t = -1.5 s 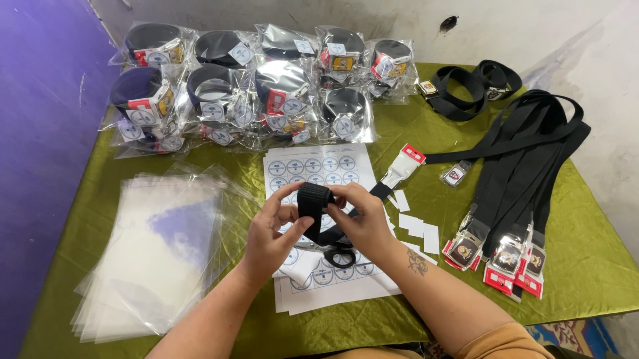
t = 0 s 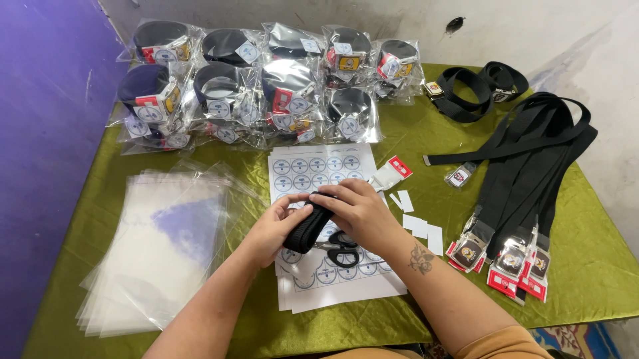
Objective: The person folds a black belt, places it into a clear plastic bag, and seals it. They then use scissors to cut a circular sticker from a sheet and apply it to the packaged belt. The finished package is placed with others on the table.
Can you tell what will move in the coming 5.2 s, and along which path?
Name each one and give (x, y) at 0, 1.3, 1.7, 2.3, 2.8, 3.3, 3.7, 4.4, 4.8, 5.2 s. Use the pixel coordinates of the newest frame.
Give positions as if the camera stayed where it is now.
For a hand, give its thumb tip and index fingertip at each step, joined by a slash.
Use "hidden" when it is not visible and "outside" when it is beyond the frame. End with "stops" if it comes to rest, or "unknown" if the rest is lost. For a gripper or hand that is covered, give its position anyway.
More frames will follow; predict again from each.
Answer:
black belt with metal buckle and red tag: (310, 225) (322, 203) (316, 212) (360, 170) (343, 182) (341, 181) (342, 193) (334, 194) (337, 191) (348, 185)
left hand: (308, 207)/(309, 196) (311, 200)/(316, 196) (306, 206)/(303, 197) (321, 211)/(300, 186) (321, 228)/(317, 194) (298, 204)/(300, 184) (285, 197)/(291, 190) (283, 195)/(282, 186) (269, 189)/(266, 172) (254, 230)/(231, 204)
right hand: (329, 209)/(313, 196) (359, 198)/(370, 186) (334, 221)/(330, 177) (364, 171)/(366, 170) (358, 169)/(354, 176) (359, 163)/(359, 169) (364, 207)/(359, 186) (346, 213)/(340, 178) (353, 208)/(347, 180) (365, 202)/(363, 175)

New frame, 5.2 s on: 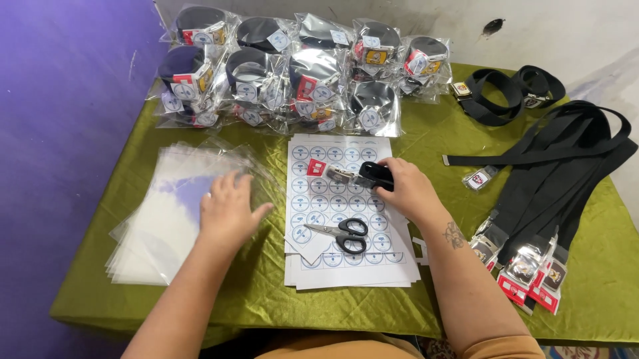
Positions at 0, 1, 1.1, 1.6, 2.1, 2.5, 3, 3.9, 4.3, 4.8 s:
clear plastic bag: (203, 209) (216, 201) (216, 201) (216, 201) (216, 201) (216, 201) (216, 201) (217, 196) (251, 176) (254, 175)
left hand: (269, 208)/(250, 182) (330, 185)/(329, 159) (328, 187)/(328, 162) (328, 189)/(331, 174) (333, 191)/(338, 174) (335, 196)/(342, 176) (341, 197)/(335, 182) (292, 182)/(267, 173) (302, 196)/(315, 168) (333, 190)/(318, 163)
right hand: (378, 194)/(379, 167) (362, 193)/(358, 170) (359, 195)/(356, 172) (376, 175)/(374, 168) (369, 172)/(364, 164) (385, 181)/(366, 166) (376, 182)/(377, 185) (362, 189)/(371, 179) (359, 186)/(366, 177) (353, 192)/(359, 183)

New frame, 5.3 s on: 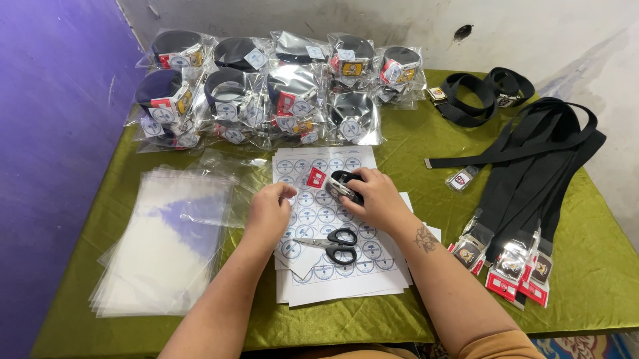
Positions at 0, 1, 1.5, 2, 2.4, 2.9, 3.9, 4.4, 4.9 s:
black belt with metal buckle and red tag: (341, 186) (326, 197) (338, 208) (341, 200) (324, 213) (341, 212) (327, 204) (329, 206) (324, 195)
clear plastic bag: (238, 194) (239, 179) (244, 181) (248, 185) (245, 186) (255, 182) (251, 140) (251, 147) (256, 154)
left hand: (282, 201)/(294, 198) (297, 199)/(299, 179) (307, 194)/(322, 179) (313, 198)/(321, 183) (299, 193)/(302, 178) (325, 206)/(336, 196) (273, 171)/(280, 166) (291, 176)/(281, 186) (299, 181)/(309, 175)
right hand: (343, 200)/(348, 191) (327, 210)/(331, 201) (334, 202)/(332, 211) (345, 177)/(336, 187) (323, 223)/(327, 220) (334, 188)/(331, 201) (330, 187)/(319, 197) (331, 184)/(320, 196) (327, 191)/(328, 205)

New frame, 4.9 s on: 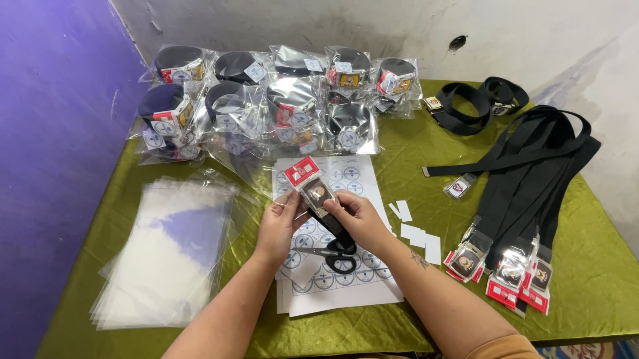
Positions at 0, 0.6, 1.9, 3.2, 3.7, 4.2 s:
clear plastic bag: (255, 165) (255, 172) (264, 178) (259, 177) (285, 185) (289, 192)
left hand: (298, 190)/(307, 185) (315, 209)/(300, 174) (326, 216)/(313, 183) (295, 202)/(281, 176) (316, 209)/(309, 188) (323, 211)/(308, 187)
right hand: (325, 200)/(326, 214) (329, 194)/(325, 206) (326, 198)/(325, 201) (318, 205)/(316, 200) (324, 194)/(320, 195) (318, 211)/(321, 198)

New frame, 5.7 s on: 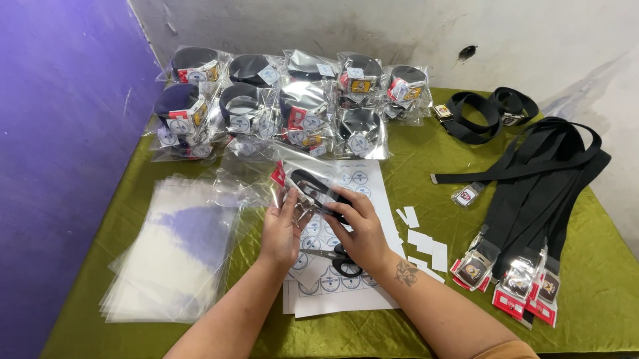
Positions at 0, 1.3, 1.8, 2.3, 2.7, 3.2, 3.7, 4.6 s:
black belt with metal buckle and red tag: (312, 191) (315, 193) (318, 192) (323, 196) (324, 199) (308, 186) (317, 186) (328, 193)
clear plastic bag: (285, 186) (305, 193) (331, 199) (338, 204) (339, 206) (323, 186) (335, 196) (343, 200)
left hand: (294, 189)/(294, 186) (309, 196)/(302, 187) (354, 250)/(357, 246) (285, 197)/(280, 180) (285, 199)/(284, 194) (283, 187)/(290, 180) (315, 198)/(318, 185) (275, 205)/(282, 195)
right hand: (327, 212)/(327, 202) (318, 223)/(326, 190) (333, 215)/(330, 201) (339, 219)/(335, 208) (338, 219)/(339, 213) (335, 206)/(330, 188) (336, 208)/(342, 177) (352, 210)/(353, 184)

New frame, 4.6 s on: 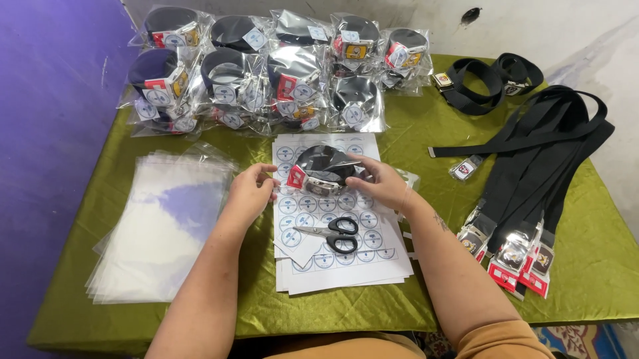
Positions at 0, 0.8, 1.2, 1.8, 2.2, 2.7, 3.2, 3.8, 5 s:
black belt with metal buckle and red tag: (323, 170) (322, 166) (322, 166) (315, 165) (312, 160) stops
clear plastic bag: (339, 177) (341, 172) (335, 173) (337, 171) (341, 163) stops
black-handled scissors: (332, 233) (332, 233) (332, 233) (332, 233) (332, 233) (333, 224) (335, 182) (335, 185) (368, 161)
paper piece with two round stickers: (300, 243) (300, 243) (300, 243) (300, 243) (300, 243) (305, 240) (307, 235) (297, 228) (326, 173)
left hand: (268, 182)/(275, 171) (276, 185)/(276, 176) (272, 188)/(272, 179) (292, 175)/(285, 158) (296, 223)/(286, 218) (310, 250)/(286, 220) (319, 248)/(295, 209) (297, 243)/(274, 208) (314, 189)/(311, 188)
right hand: (348, 187)/(350, 160) (354, 169)/(355, 160) (368, 169)/(356, 195) (356, 182)/(346, 163) (436, 141)/(425, 133) (351, 241)/(350, 228) (345, 209)/(339, 194) (330, 210)/(330, 196) (349, 181)/(361, 175)

